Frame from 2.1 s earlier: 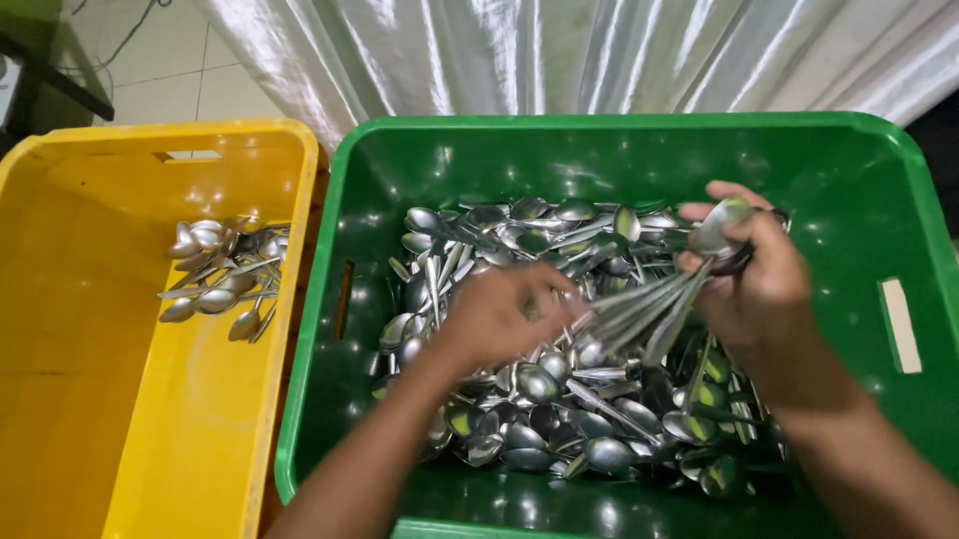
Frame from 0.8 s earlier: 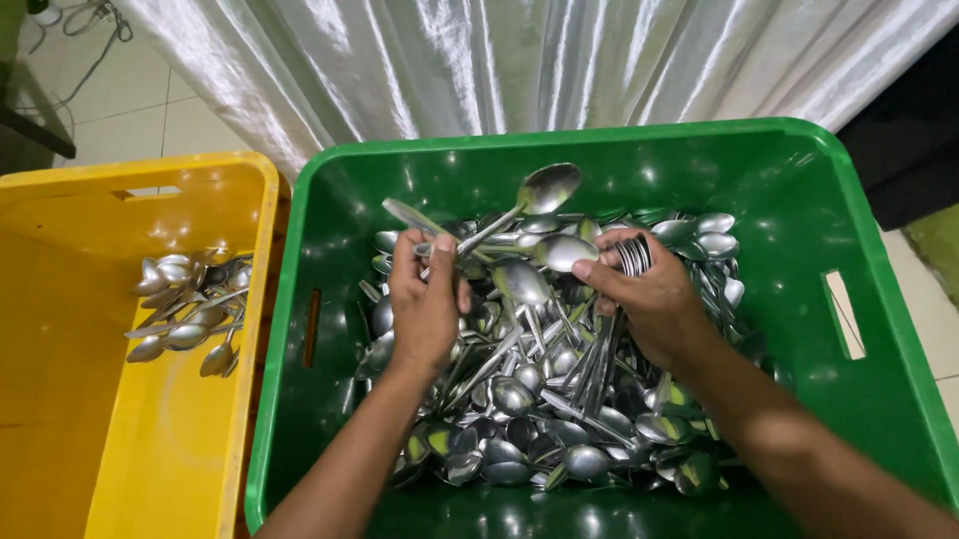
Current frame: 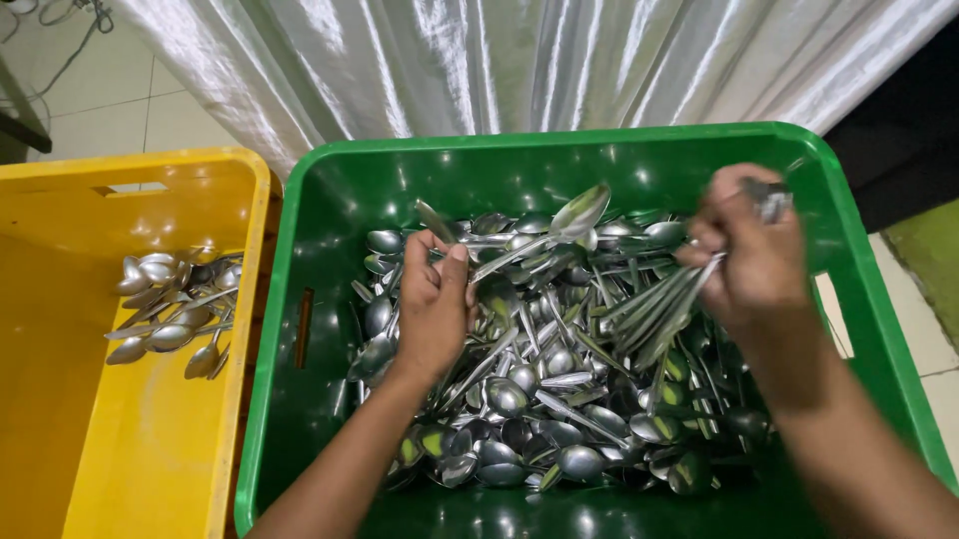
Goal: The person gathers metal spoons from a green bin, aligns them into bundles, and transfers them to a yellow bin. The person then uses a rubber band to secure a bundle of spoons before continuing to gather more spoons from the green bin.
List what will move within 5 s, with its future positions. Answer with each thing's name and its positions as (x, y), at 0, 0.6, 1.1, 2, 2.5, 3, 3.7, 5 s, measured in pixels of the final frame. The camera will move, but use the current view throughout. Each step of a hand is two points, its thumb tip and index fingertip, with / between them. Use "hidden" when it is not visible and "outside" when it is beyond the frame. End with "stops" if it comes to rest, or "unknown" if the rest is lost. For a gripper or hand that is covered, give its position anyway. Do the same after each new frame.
bundle of metal spoons: (697, 277) (651, 269) (639, 286) (633, 303) (658, 255) (688, 276) (630, 300) (622, 308)
metal spoon: (462, 258) (481, 255) (610, 260) hidden hidden hidden hidden hidden
left hand: (463, 253)/(454, 255) (450, 243)/(470, 265) (552, 315)/(567, 317) (447, 253)/(457, 238) (518, 300)/(502, 293) (479, 313)/(481, 320) (454, 229)/(455, 251) (490, 258)/(487, 251)
right hand: (721, 185)/(727, 181) (679, 215)/(693, 190) (652, 239)/(671, 207) (622, 246)/(628, 236) (693, 198)/(716, 182) (706, 200)/(716, 179) (606, 249)/(631, 228) (626, 230)/(630, 236)

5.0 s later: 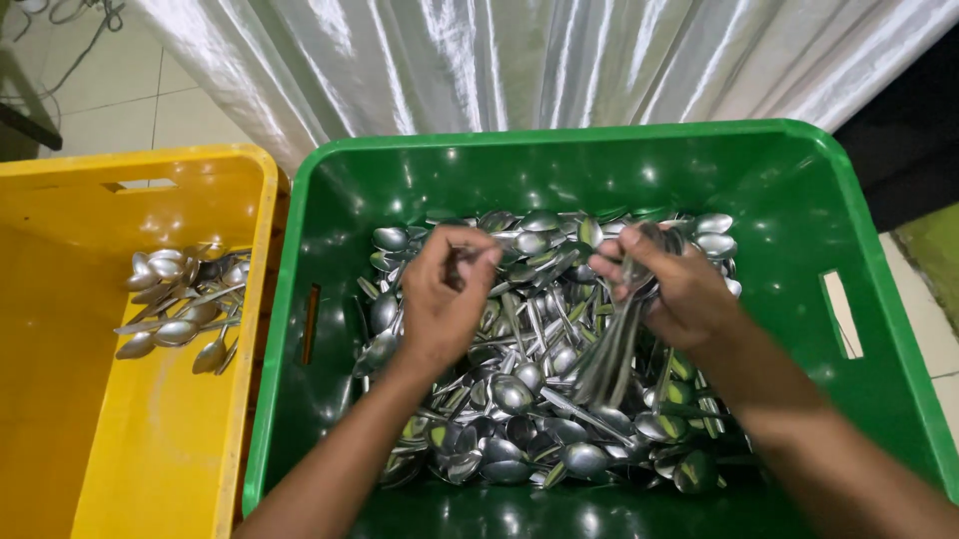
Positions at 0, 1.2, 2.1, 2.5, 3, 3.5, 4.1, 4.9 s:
bundle of metal spoons: (629, 307) (697, 261) (690, 280) (633, 312) (691, 280) (573, 330) (632, 295) (635, 307)
left hand: (498, 256)/(495, 249) (500, 334)/(502, 323) (478, 304)/(482, 291) (576, 332)/(579, 323) (503, 366)/(498, 333) (533, 318)/(546, 279) (458, 314)/(456, 279) (482, 243)/(486, 244)
right hand: (634, 229)/(637, 236) (712, 199)/(717, 171) (689, 219)/(693, 199) (627, 246)/(637, 243) (698, 218)/(705, 193) (545, 354)/(554, 319) (591, 294)/(582, 258) (607, 284)/(620, 243)

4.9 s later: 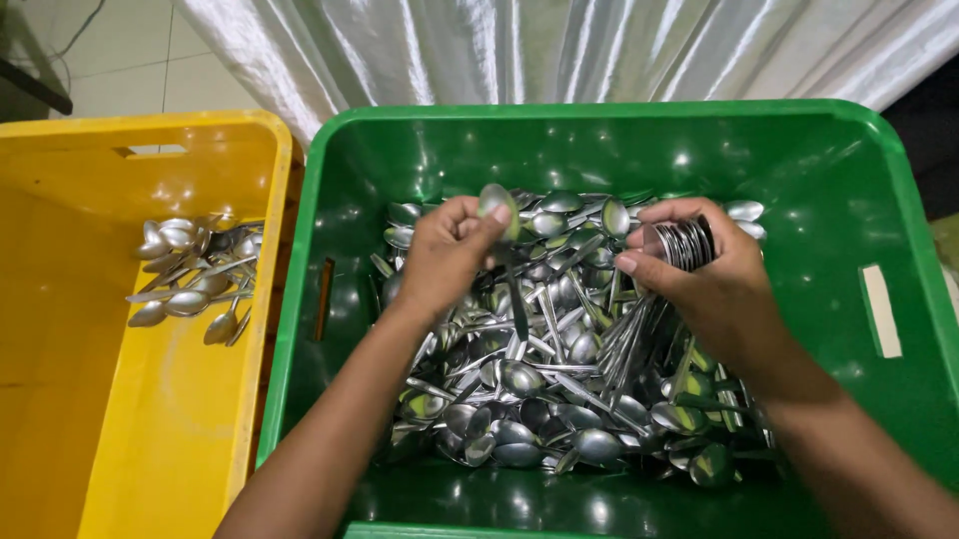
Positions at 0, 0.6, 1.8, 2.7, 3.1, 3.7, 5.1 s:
bundle of metal spoons: (659, 292) (623, 290) (658, 312) (681, 426) (679, 455) (554, 400) (544, 424)
left hand: (502, 221)/(505, 222) (572, 278)/(596, 305) (497, 225)/(478, 212) (667, 481)/(656, 446) (624, 457)/(666, 416) (582, 384)/(635, 387) (583, 442)/(635, 404)
right hand: (631, 266)/(647, 224) (586, 319)/(589, 254) (701, 231)/(709, 199) (691, 370)/(708, 328) (771, 348)/(763, 323) (677, 393)/(639, 364) (574, 495)/(535, 438)

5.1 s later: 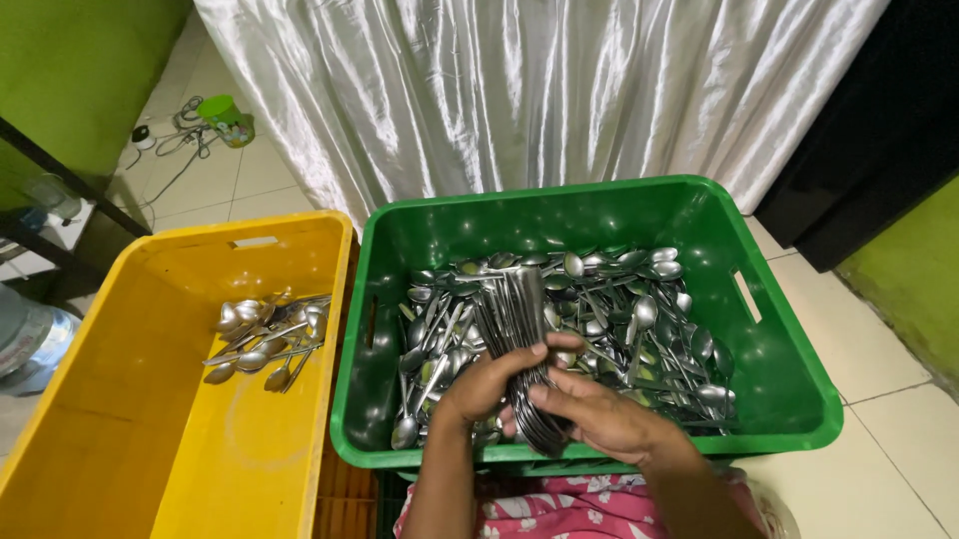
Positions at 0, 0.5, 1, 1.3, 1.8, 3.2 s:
bundle of metal spoons: (521, 356) (512, 349) (507, 353) (515, 372) (522, 376) (532, 369)
left hand: (541, 350)/(575, 342) (532, 350)/(540, 342) (522, 340)/(532, 321) (526, 357)/(543, 349) (531, 357)/(539, 352) (534, 350)/(533, 345)
right hand: (542, 391)/(520, 381) (550, 352)/(524, 347) (533, 361)/(520, 356) (519, 390)/(508, 407) (531, 379)/(506, 414) (549, 380)/(543, 422)

